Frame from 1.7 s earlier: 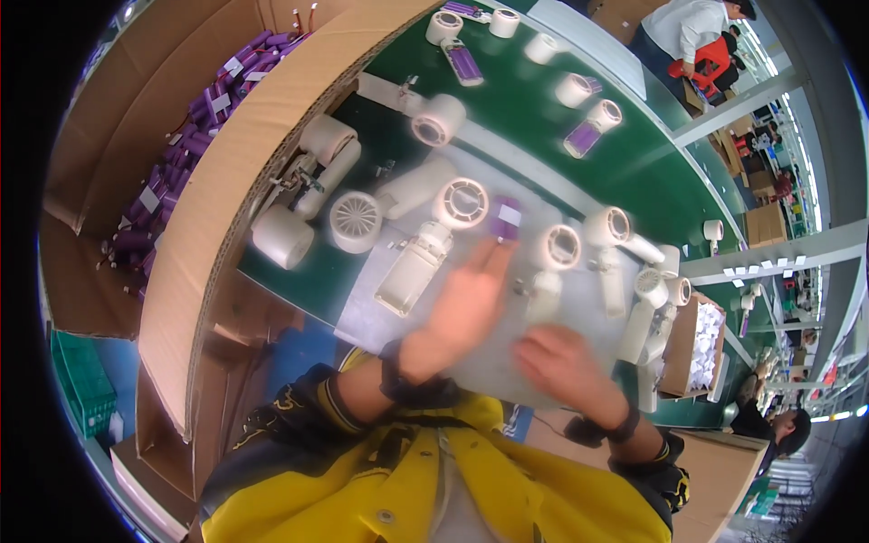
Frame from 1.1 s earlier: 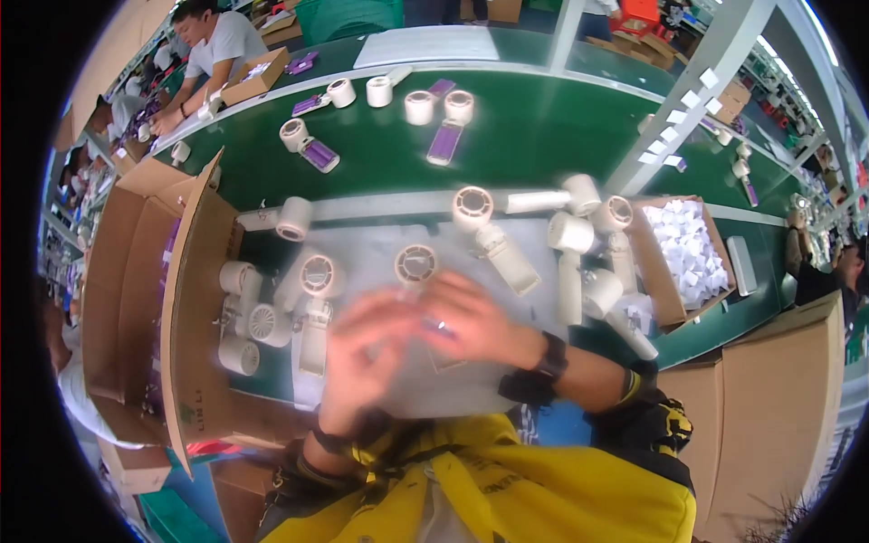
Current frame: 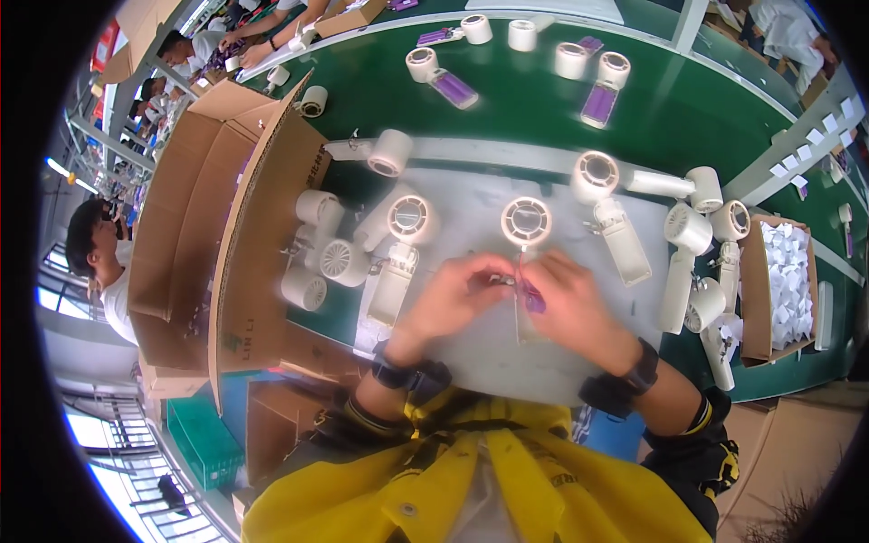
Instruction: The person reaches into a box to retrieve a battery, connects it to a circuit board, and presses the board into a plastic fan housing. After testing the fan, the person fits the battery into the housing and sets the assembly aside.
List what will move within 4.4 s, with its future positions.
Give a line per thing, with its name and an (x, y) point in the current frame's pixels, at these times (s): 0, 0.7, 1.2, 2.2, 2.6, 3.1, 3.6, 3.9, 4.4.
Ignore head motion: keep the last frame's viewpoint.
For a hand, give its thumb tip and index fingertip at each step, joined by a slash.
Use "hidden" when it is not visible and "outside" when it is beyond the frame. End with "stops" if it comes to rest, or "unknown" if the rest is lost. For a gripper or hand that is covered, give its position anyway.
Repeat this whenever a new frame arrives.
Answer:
purple battery pack: (532, 297) (534, 300) (560, 297) (565, 301) (568, 301) (568, 299) (572, 299) (561, 303) (570, 301)
small green circuit board: (502, 281) (503, 280) (504, 279) (506, 283) (507, 285) (510, 284) (517, 281) (526, 278) (542, 282)
right hand: (528, 292)/(526, 280) (522, 300)/(520, 282) (526, 290)/(527, 283) (540, 298)/(526, 286) (541, 302)/(527, 289) (540, 300)/(528, 287) (544, 295)/(537, 279) (532, 296)/(532, 270) (547, 296)/(543, 267)

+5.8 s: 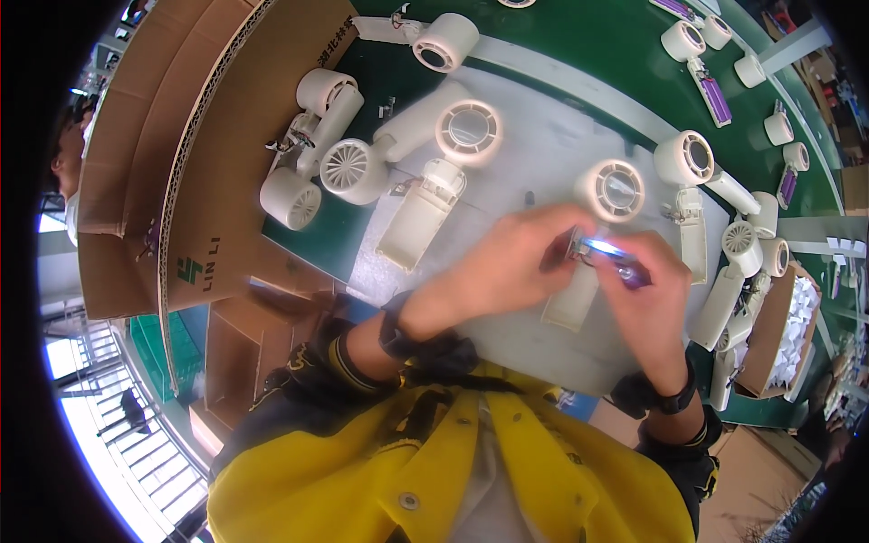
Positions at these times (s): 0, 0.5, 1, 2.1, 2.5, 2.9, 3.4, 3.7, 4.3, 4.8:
purple battery pack: (633, 276) (624, 279) (629, 272) (616, 292) (617, 293) (619, 296) (624, 299) (623, 299) (632, 302) (630, 295)
left hand: (568, 269)/(590, 231) (569, 270)/(594, 230) (572, 252)/(605, 224) (576, 267)/(608, 249) (573, 265)/(606, 249) (578, 268)/(610, 251) (582, 270)/(616, 254) (582, 271)/(616, 255) (585, 269)/(618, 252) (586, 265)/(617, 245)
right hand: (600, 260)/(608, 241) (596, 261)/(603, 246) (599, 255)/(612, 240) (628, 315)/(631, 305) (638, 309)/(643, 301) (640, 314)/(644, 302) (649, 315)/(654, 300) (645, 318)/(650, 307) (710, 288)/(708, 268) (624, 305)/(626, 264)

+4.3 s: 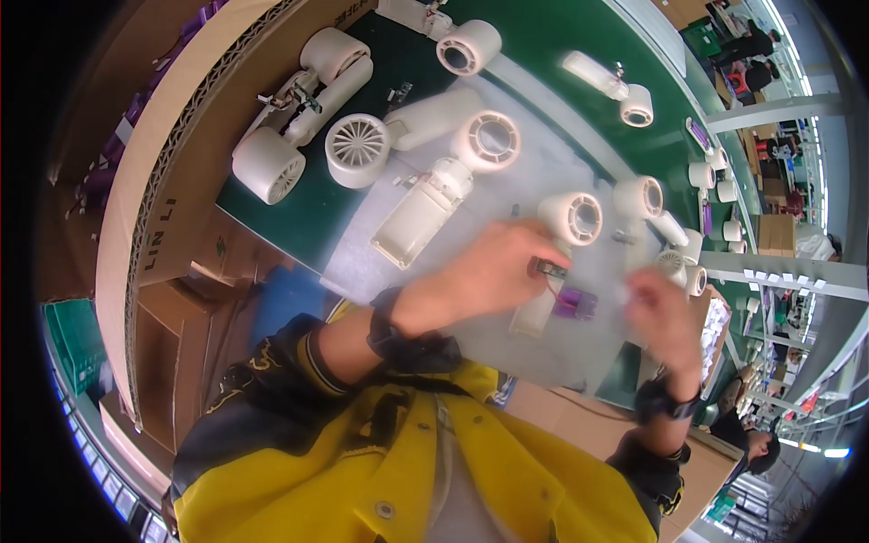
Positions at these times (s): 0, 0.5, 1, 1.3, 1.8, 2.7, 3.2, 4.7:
purple battery pack: (576, 304) (573, 298) (571, 329) (570, 327) (542, 319) (539, 305) (541, 301) (576, 228)
white handheld fan housing: (555, 254) (555, 254) (555, 254) (555, 254) (552, 246) (555, 250) (556, 250) (593, 193)
left hand: (534, 274)/(565, 260) (535, 270)/(565, 255) (535, 270)/(563, 253) (537, 272)/(562, 254) (537, 271)/(562, 256) (542, 272)/(570, 256) (543, 293)/(572, 260) (552, 264)/(581, 219)
right hand: (638, 296)/(636, 279) (562, 308)/(567, 271) (565, 363)/(567, 282) (562, 371)/(565, 287) (535, 353)/(552, 289) (532, 336)/(552, 313) (533, 333)/(560, 294) (571, 259)/(595, 219)

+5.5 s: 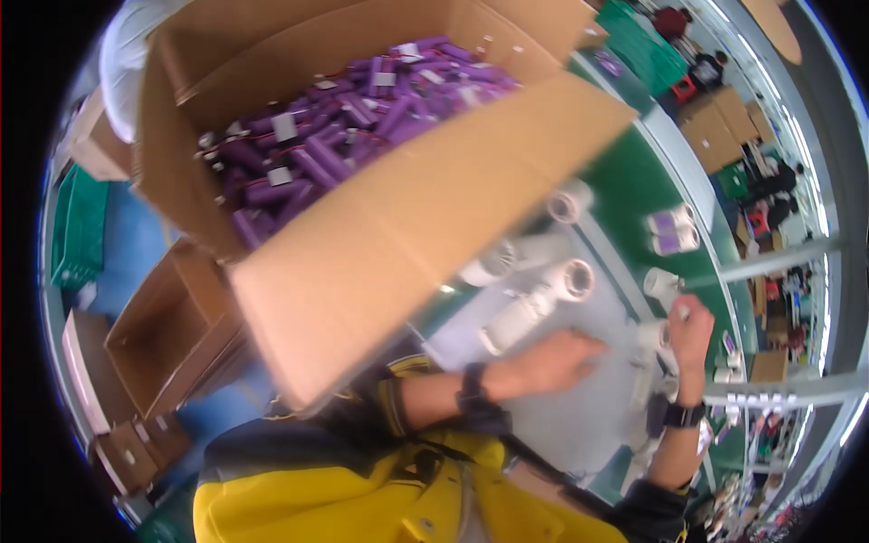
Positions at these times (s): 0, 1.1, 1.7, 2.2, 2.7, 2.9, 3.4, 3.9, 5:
purple battery pack: hidden hidden (665, 364) (564, 363) (560, 383) (565, 385) (557, 395) (581, 385) hidden
white handheld fan housing: (672, 296) hidden (598, 362) (615, 362) stops
small green circuit board: hidden hidden hidden (557, 324) (549, 357) (555, 358) (550, 366) (562, 353) (554, 356)
left hand: (589, 366)/(604, 347) (617, 376)/(624, 370) (571, 364)/(571, 356) (557, 345)/(563, 335) (545, 370)/(564, 361) (550, 371)/(569, 364) (541, 373)/(565, 374) (557, 374)/(568, 366) (545, 366)/(563, 359)
right hand: (673, 313)/(676, 308) (388, 176)/(374, 146) (682, 332)/(677, 323) (559, 353)/(575, 342) (551, 372)/(563, 362) (552, 373)/(560, 370) (552, 383)/(558, 379) (571, 376)/(582, 357) (559, 380)/(562, 373)

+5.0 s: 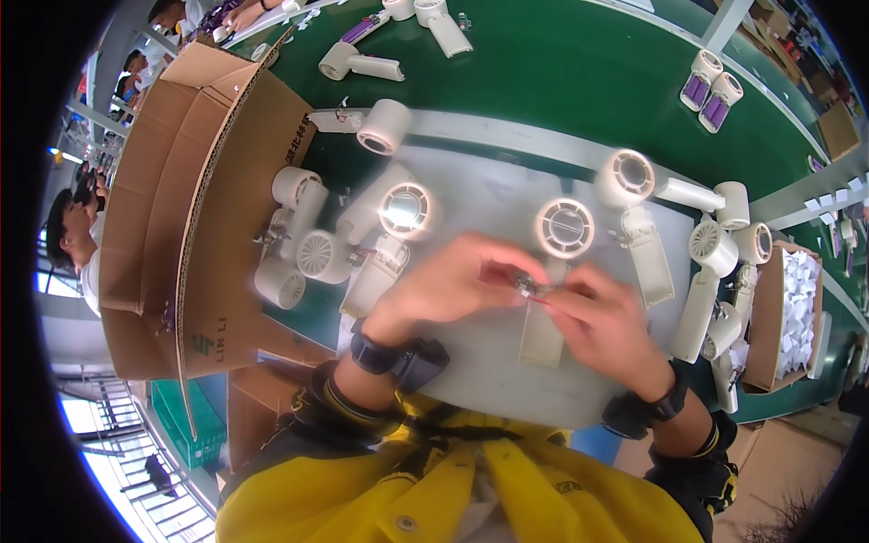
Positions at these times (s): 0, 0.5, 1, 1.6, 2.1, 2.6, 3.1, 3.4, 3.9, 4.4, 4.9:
purple battery pack: hidden (581, 326) (584, 324) (588, 315) (592, 309) (594, 304) (609, 305) (607, 307) (608, 305) (588, 306) (589, 305)
small green circuit board: (525, 286) (521, 283) (535, 285) (559, 283) (567, 286) (568, 279) (570, 283) (569, 283) (573, 280) (572, 292) (557, 276)
left hand: (520, 304)/(540, 284) (518, 308)/(541, 288) (524, 306)/(539, 276) (531, 297)/(561, 267) (537, 295)/(558, 273) (534, 296)/(558, 277) (542, 299)/(566, 275) (543, 297)/(567, 274) (548, 289)/(571, 272) (555, 286)/(582, 274) (538, 287)/(578, 268)
right hand: (553, 309)/(548, 301) (555, 312)/(546, 300) (553, 309)/(557, 307) (555, 299)/(567, 270) (558, 300)/(572, 268) (562, 296)/(573, 267) (576, 296)/(582, 280) (578, 296)/(583, 281) (580, 295)/(587, 281) (564, 318)/(586, 284) (611, 328)/(615, 310)

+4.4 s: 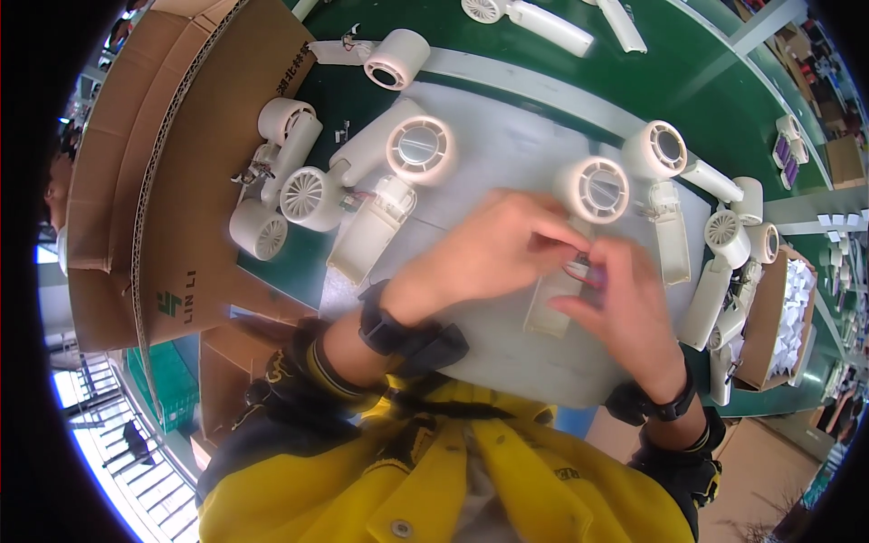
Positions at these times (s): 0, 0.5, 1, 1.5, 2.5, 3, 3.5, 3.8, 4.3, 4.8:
purple battery pack: (596, 278) (596, 278) (597, 281) (601, 277) (620, 284) (620, 284) (620, 284) (620, 284) (615, 286) (607, 320)
small green circuit board: (577, 262) (563, 242) (563, 246) (571, 241) (587, 247) (600, 250) (602, 247) (600, 240) (574, 235) (562, 244)
white handheld fan housing: (615, 18) (615, 18) (615, 18) (615, 18) (615, 18) (696, 61) outside (495, 82) (513, 84) (513, 84)
left hand: (560, 254)/(590, 244) (541, 253)/(586, 237) (539, 258)/(584, 237) (547, 254)/(585, 236) (569, 255)/(606, 240) (583, 260)/(617, 245) (584, 260)/(616, 241) (583, 254)/(616, 235) (561, 252)/(593, 233) (550, 262)/(583, 236)
right hand: (565, 289)/(593, 255) (613, 304)/(620, 285) (619, 303)/(619, 289) (625, 296)/(627, 286) (670, 96)/(673, 71) (711, 97)/(724, 88) (674, 68)/(670, 61) (601, 128)/(597, 81) (600, 308)/(603, 259) (605, 379)/(588, 266)

